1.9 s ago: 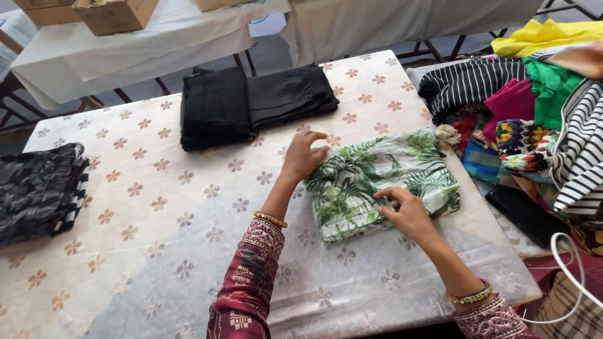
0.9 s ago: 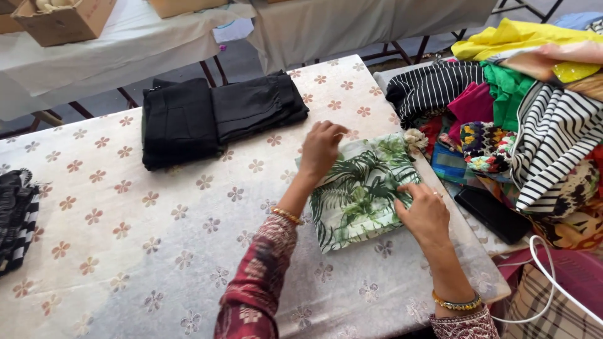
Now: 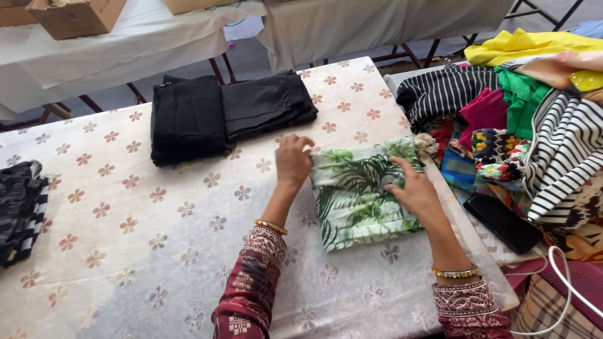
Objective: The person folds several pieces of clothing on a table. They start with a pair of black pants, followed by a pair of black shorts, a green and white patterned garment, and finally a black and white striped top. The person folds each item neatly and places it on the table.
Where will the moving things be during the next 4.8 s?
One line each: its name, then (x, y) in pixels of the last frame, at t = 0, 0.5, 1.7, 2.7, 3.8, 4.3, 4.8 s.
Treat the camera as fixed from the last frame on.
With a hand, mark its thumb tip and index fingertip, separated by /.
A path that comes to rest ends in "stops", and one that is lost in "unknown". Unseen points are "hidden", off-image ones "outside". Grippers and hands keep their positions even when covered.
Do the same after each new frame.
green and white leaf-print garment: (366, 193) (377, 189) (377, 184) (377, 184) (387, 184) stops
left hand: (312, 150)/(312, 146) (379, 137)/(380, 131) (312, 149)/(318, 148) (308, 142)/(313, 137) (398, 132)/(411, 119) (390, 172)/(391, 149) (393, 149)/(386, 126)
right hand: (385, 188)/(394, 158) (399, 175)/(395, 154) (348, 227)/(342, 211) (348, 230)/(341, 212) (425, 190)/(433, 166) (382, 188)/(392, 156) (407, 183)/(429, 153)

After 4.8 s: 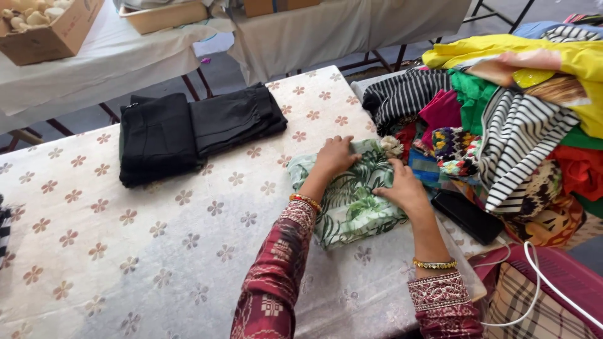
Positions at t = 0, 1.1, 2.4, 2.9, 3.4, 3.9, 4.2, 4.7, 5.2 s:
green and white leaf-print garment: (352, 193) (329, 192) (303, 208) (308, 202) (306, 205) (303, 207) (305, 205) (301, 204) (300, 204)
left hand: (360, 158)/(352, 136) (303, 172)/(308, 144) (252, 194)/(267, 194) (251, 169)/(256, 164) (255, 174)/(260, 162) (286, 175)/(285, 159) (280, 192)/(270, 164) (274, 236)/(281, 222) (269, 221)/(270, 218)
right hand: (375, 191)/(394, 159) (364, 189)/(367, 177) (325, 197)/(313, 191) (287, 193)/(278, 175) (285, 195)/(278, 173) (286, 194)/(281, 173) (287, 192)/(283, 171) (291, 270)/(278, 253) (301, 239)/(295, 240)

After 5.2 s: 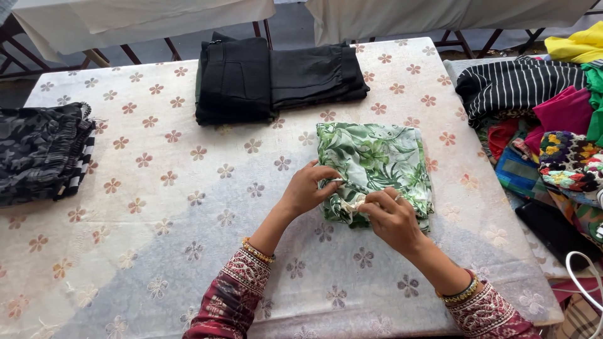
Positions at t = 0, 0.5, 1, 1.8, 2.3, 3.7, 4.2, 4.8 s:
left hand: (338, 183)/(339, 181) (337, 182)/(340, 179) (330, 195)/(336, 194) (347, 214)/(349, 194) (341, 206)/(363, 178) (349, 202)/(353, 194) (346, 208)/(345, 207) (358, 140)/(358, 137)
right hand: (367, 208)/(362, 207) (387, 198)/(379, 196) (397, 199)/(386, 190) (387, 197)/(375, 185) (359, 222)/(347, 216) (399, 196)/(396, 176) (403, 201)/(400, 195) (333, 206)/(329, 177)

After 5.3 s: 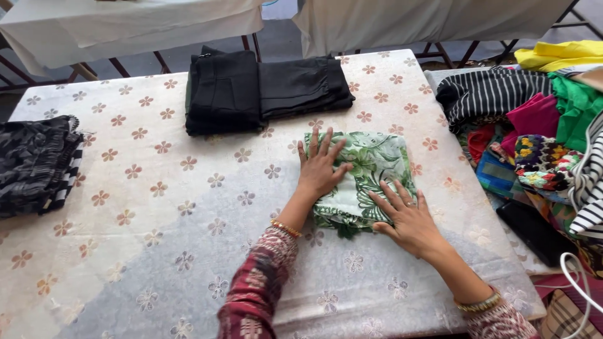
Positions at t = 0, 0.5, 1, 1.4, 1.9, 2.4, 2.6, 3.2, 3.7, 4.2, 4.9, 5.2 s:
green and white leaf-print garment: (361, 181) (356, 184) (356, 183) (357, 184) (332, 202) (380, 198) (377, 200) (401, 173) (435, 58) (413, 65) (388, 81) (388, 81)
left hand: (352, 167)/(344, 141) (333, 243)/(343, 210) (319, 217)/(329, 207) (320, 218)/(328, 210) (298, 211)/(291, 167) (314, 203)/(306, 178) (322, 206)/(305, 180) (362, 183)/(357, 139) (392, 69)/(411, 24) (375, 96)/(390, 80) (297, 209)/(299, 184) (296, 222)/(297, 198)
right hand: (372, 228)/(370, 194) (385, 240)/(382, 202) (349, 230)/(336, 207) (354, 210)/(337, 198) (345, 207)/(338, 193) (408, 164)/(409, 161) (404, 161)/(405, 158) (423, 168)/(407, 129) (463, 71)/(476, 27) (429, 95)/(434, 79) unknown

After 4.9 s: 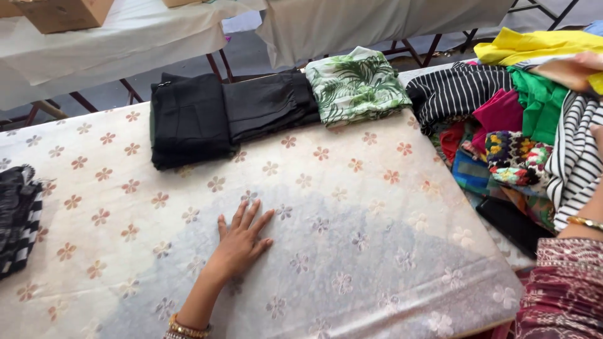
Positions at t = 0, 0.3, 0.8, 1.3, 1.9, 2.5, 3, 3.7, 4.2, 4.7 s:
white top with black stripes: hidden hidden (436, 147) (356, 225) (341, 214) (333, 208) (343, 203) (317, 190) (296, 209) (328, 189)
yellow garment with printed picture: (546, 52) (546, 52) (529, 131) (421, 141) (523, 91) (514, 101) stops
left hand: (272, 239)/(272, 211) (271, 256)/(271, 227) (274, 268)/(274, 234) (282, 273)/(284, 263) (189, 233)/(191, 232) (294, 271)/(300, 238) (325, 218)/(335, 204) (289, 184)/(291, 173) (344, 264)/(357, 230) (182, 204)/(190, 202)

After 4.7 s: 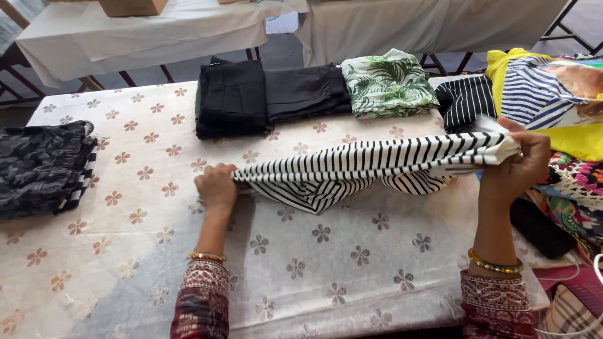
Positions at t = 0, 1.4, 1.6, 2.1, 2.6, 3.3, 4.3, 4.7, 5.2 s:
white top with black stripes: (363, 169) (315, 188) (333, 207) (318, 209) (319, 207) (303, 203) (315, 200) (315, 202) (312, 180)
left hand: (227, 169)/(233, 169) (130, 232)/(128, 224) (146, 305)/(151, 285) (190, 184)/(175, 167) (166, 157)/(157, 149) (161, 141)/(157, 136) (163, 335)/(186, 291) (143, 336)/(165, 305) (172, 231)/(158, 205)
right hand: (499, 131)/(509, 139) (474, 195)/(470, 192) (477, 234)/(470, 228) (389, 194)/(381, 175) (378, 128)/(386, 113) (390, 104)/(393, 102) (427, 254)/(412, 235) (436, 244)/(425, 235) (410, 193)/(409, 177)

